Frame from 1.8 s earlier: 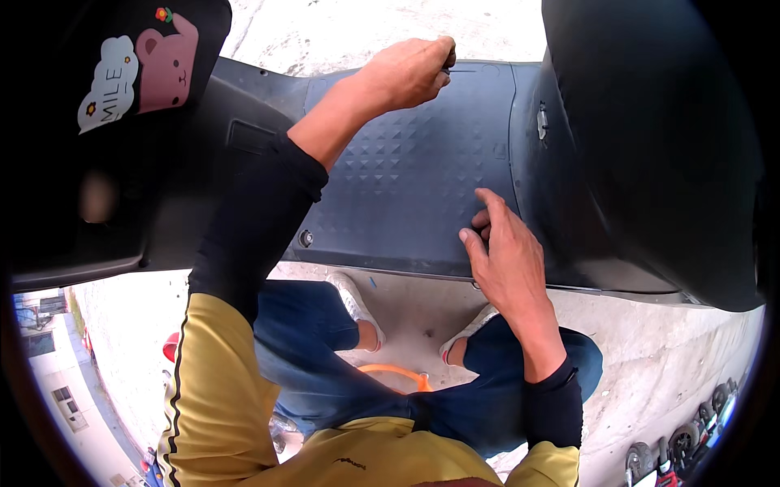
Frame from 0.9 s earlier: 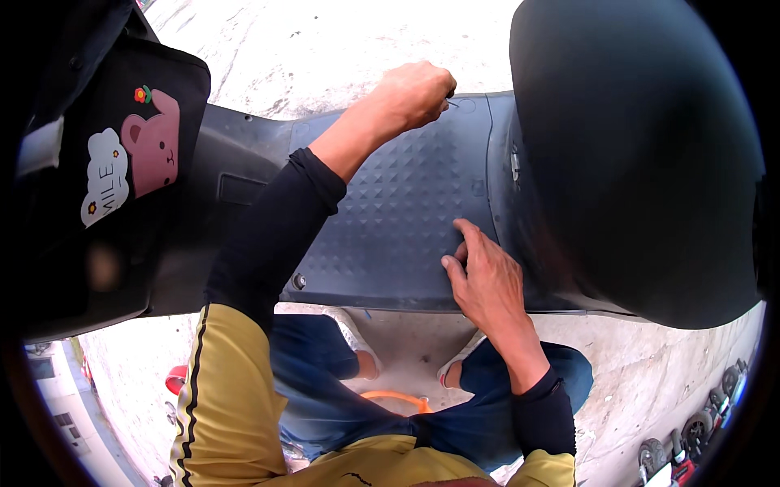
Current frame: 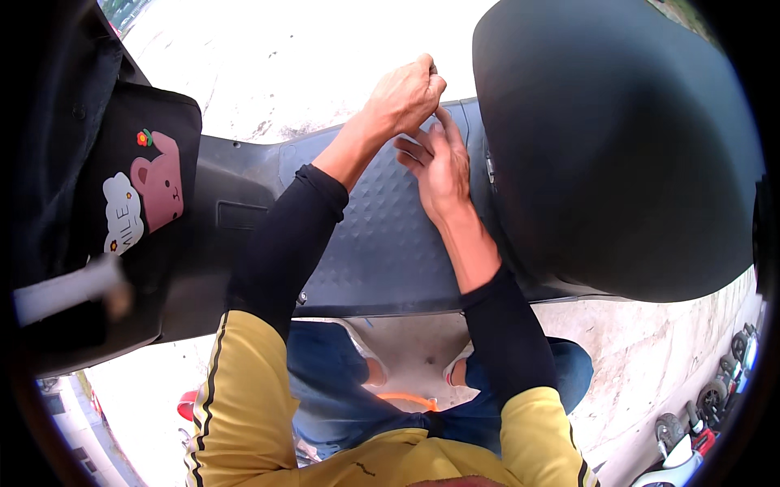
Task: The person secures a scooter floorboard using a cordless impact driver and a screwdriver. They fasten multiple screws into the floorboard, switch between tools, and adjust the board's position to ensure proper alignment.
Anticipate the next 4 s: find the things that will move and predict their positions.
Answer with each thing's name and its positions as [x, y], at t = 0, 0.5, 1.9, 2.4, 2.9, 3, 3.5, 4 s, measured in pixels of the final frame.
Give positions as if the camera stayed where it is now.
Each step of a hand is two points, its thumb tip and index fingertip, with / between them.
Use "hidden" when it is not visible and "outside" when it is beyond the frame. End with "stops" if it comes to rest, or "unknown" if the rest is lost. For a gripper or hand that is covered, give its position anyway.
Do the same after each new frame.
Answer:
small black-handled screwdriver: [435, 75] [412, 105] [412, 123] [423, 121] [422, 119] [417, 119] [388, 118] [358, 118]
left hand: [437, 78]/[427, 76] outside [416, 128]/[400, 120] [418, 125]/[413, 119] [418, 124]/[409, 125] [422, 119]/[411, 123] [440, 124]/[430, 128] [358, 125]/[356, 132]
right hand: [430, 122]/[424, 111] [434, 106]/[425, 98] [428, 178]/[426, 168] [429, 178]/[429, 171] [429, 162]/[431, 152] [413, 156]/[415, 148] [402, 144]/[407, 133] [392, 202]/[393, 173]

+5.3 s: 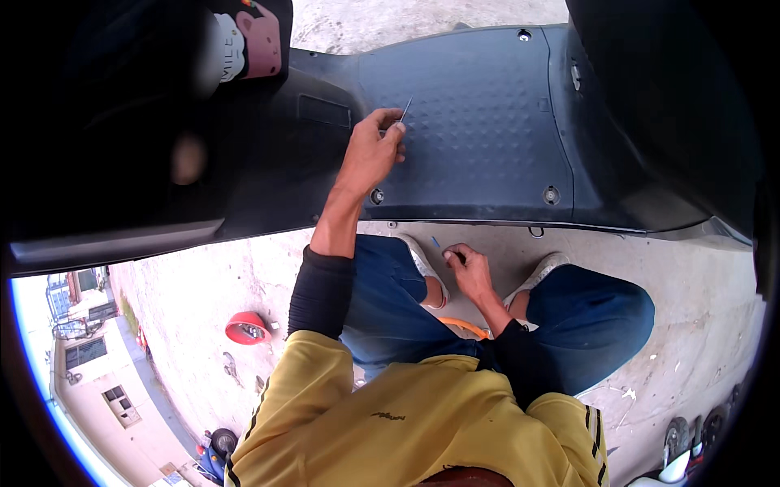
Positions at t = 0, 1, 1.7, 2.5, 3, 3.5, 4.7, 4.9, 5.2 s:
small black-handled screwdriver: [402, 117] [350, 53] [344, 47] [337, 59] [332, 60] [337, 59] [337, 60] [335, 58] [332, 56]
left hand: [404, 125]/[405, 116] [351, 62]/[347, 58] [357, 51]/[341, 44] [351, 60]/[344, 52] [348, 61]/[340, 53] [353, 59]/[346, 53] [353, 61]/[348, 55] [360, 58]/[347, 53] [358, 56]/[348, 55]
right hand: [448, 251]/[448, 247] [458, 140]/[458, 119] [461, 138]/[460, 119] [407, 59]/[412, 43] [383, 24]/[386, 22] [358, 8]/[362, 9] [293, 16]/[303, 17] [304, 47]/[310, 53] [326, 61]/[318, 53]

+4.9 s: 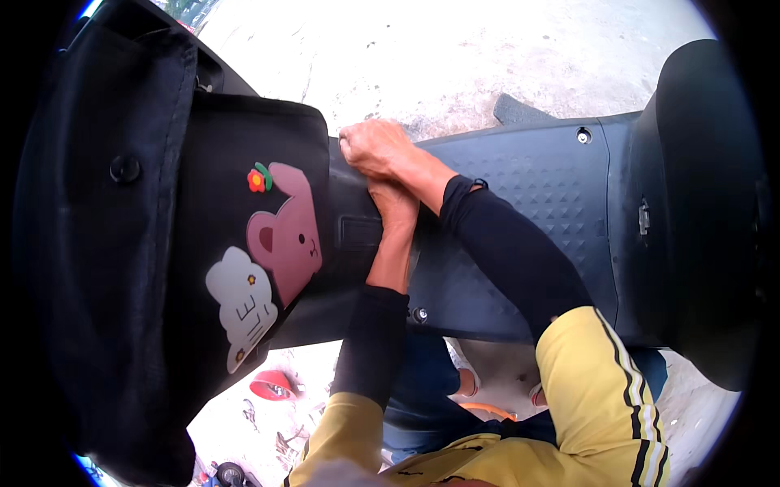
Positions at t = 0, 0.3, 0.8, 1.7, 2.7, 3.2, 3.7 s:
small black-handled screwdriver: [377, 153] [373, 149] [355, 142] hidden [537, 365] [536, 336] [546, 330]
left hand: [403, 151]/[388, 142] [401, 150]/[390, 145] [406, 180]/[400, 164] [380, 159]/[373, 150] [504, 324]/[509, 311] [507, 322]/[507, 325] [528, 354]/[529, 346]
right hand: [343, 138]/[349, 141] [367, 159]/[358, 148] [362, 153]/[371, 143] [374, 159]/[382, 150] [536, 362]/[537, 351] [526, 337]/[535, 334] [532, 333]/[537, 329]

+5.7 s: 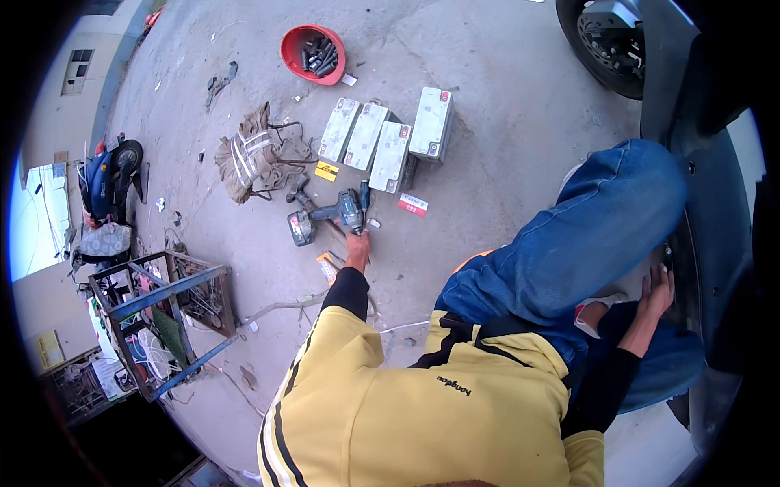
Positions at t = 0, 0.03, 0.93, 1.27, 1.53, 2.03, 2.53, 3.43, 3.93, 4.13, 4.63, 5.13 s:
blue-grey cordless impact driver: [331, 214] [335, 210] [374, 243] [432, 266] [485, 231] [526, 181] [601, 136] [606, 101] [643, 159] [665, 202] [670, 264] [712, 345]
red hard hat holding sockets: [313, 55] [313, 55] [313, 55] [313, 55] [313, 55] [313, 55] [313, 55] [352, 55] [465, 46] [493, 64] [483, 103] [513, 87]
dark metal driver bit attachment: hidden hidden hidden hidden [394, 223] [427, 171] hidden hidden hidden hidden hidden hidden
left hand: [364, 227]/[351, 227] [368, 222]/[359, 223] [349, 303]/[355, 306] [378, 294]/[354, 287] [414, 253]/[378, 234] [449, 183]/[405, 168] [348, 80]/[345, 84] [390, 54]/[390, 51] [500, 83]/[495, 81] [511, 113]/[504, 111] [493, 162]/[489, 157] [706, 299]/[713, 263]
right hand: [663, 266]/[668, 268] [668, 268]/[673, 269] [425, 248]/[386, 195] [434, 293]/[427, 264] [467, 259]/[467, 228] [499, 224]/[500, 178] [636, 119]/[617, 104] [640, 92]/[621, 77] [683, 158]/[665, 130] [697, 200]/[686, 173] [703, 267]/[702, 251] [724, 341]/[729, 319]

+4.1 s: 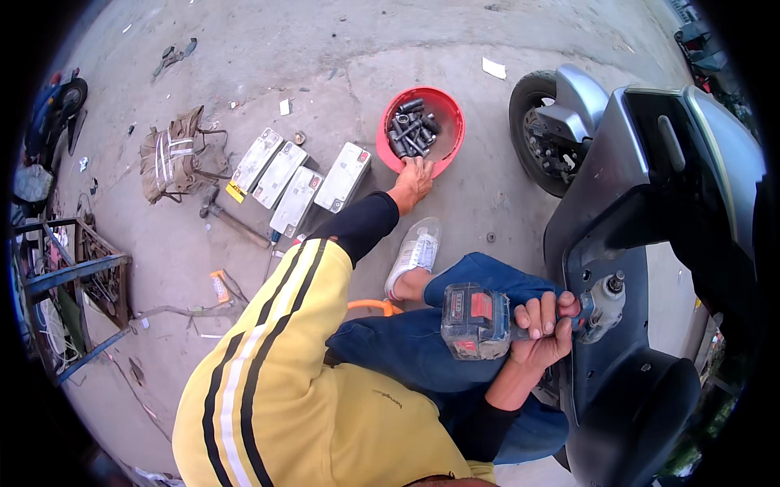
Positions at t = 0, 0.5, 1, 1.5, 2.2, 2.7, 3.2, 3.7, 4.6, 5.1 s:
small black-handled screwdriver: hidden hidden hidden [541, 374] [491, 329] [478, 342] [480, 328] [485, 333] [486, 345] [485, 346]
blue-grey cordless impact driver: [534, 319] [535, 357] [572, 425] [525, 350] [500, 329] [501, 315] [499, 319] [497, 318] [501, 322] [491, 321]
red hard hat holding sockets: [420, 131] [397, 166] [419, 155] stops
left hand: [420, 184]/[415, 179] [389, 226]/[387, 220] [558, 400]/[574, 371] [511, 381]/[530, 333] [502, 356]/[500, 332] [506, 334]/[502, 321] [503, 339]/[500, 324] [500, 338]/[498, 323] [503, 339]/[501, 328] [495, 344]/[491, 318]
right hand: [567, 323]/[564, 297] [571, 362]/[571, 351] [585, 423]/[594, 407] [506, 366]/[528, 344] [485, 340]/[490, 330] [478, 348]/[484, 341] [472, 328]/[480, 321] [478, 333]/[491, 328] [479, 345]/[489, 339] [481, 347]/[487, 342]

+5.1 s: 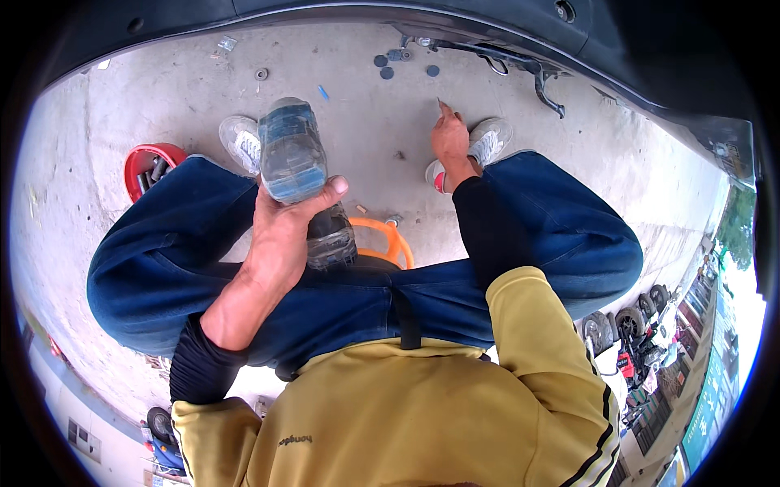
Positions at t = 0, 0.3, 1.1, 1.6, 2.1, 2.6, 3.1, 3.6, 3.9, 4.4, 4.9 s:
small black-handled screwdriver: [444, 111] [409, 128] [410, 134] [423, 121] [434, 135] [435, 125] [441, 132] [438, 95] hidden hidden hidden
blue-grey cordless impact driver: [302, 178] [307, 179] [308, 179] [308, 181] [310, 181] [312, 182] [312, 182] [338, 167] [392, 143] [516, 118] [491, 182]
red hard hat holding sockets: [154, 172] [154, 172] [154, 172] [154, 172] [154, 172] [154, 172] [154, 172] [154, 172] [154, 172] [154, 172] [168, 181]
left hand: [341, 188]/[312, 161] [344, 186]/[315, 157] [345, 186]/[316, 159] [345, 188]/[315, 162] [350, 189]/[319, 163] [351, 190]/[321, 163] [348, 188]/[320, 162] [380, 169]/[335, 132] [418, 170]/[367, 112] [457, 330]/[457, 319] [187, 199]/[177, 197]
right hand: [440, 118]/[440, 105] [409, 129]/[409, 118] [409, 149]/[402, 130] [423, 133]/[417, 120] [430, 141]/[426, 131] [430, 135]/[429, 123] [436, 136]/[435, 126] [414, 113]/[411, 99] [418, 188]/[407, 141] [469, 144]/[467, 132] [503, 156]/[490, 148]

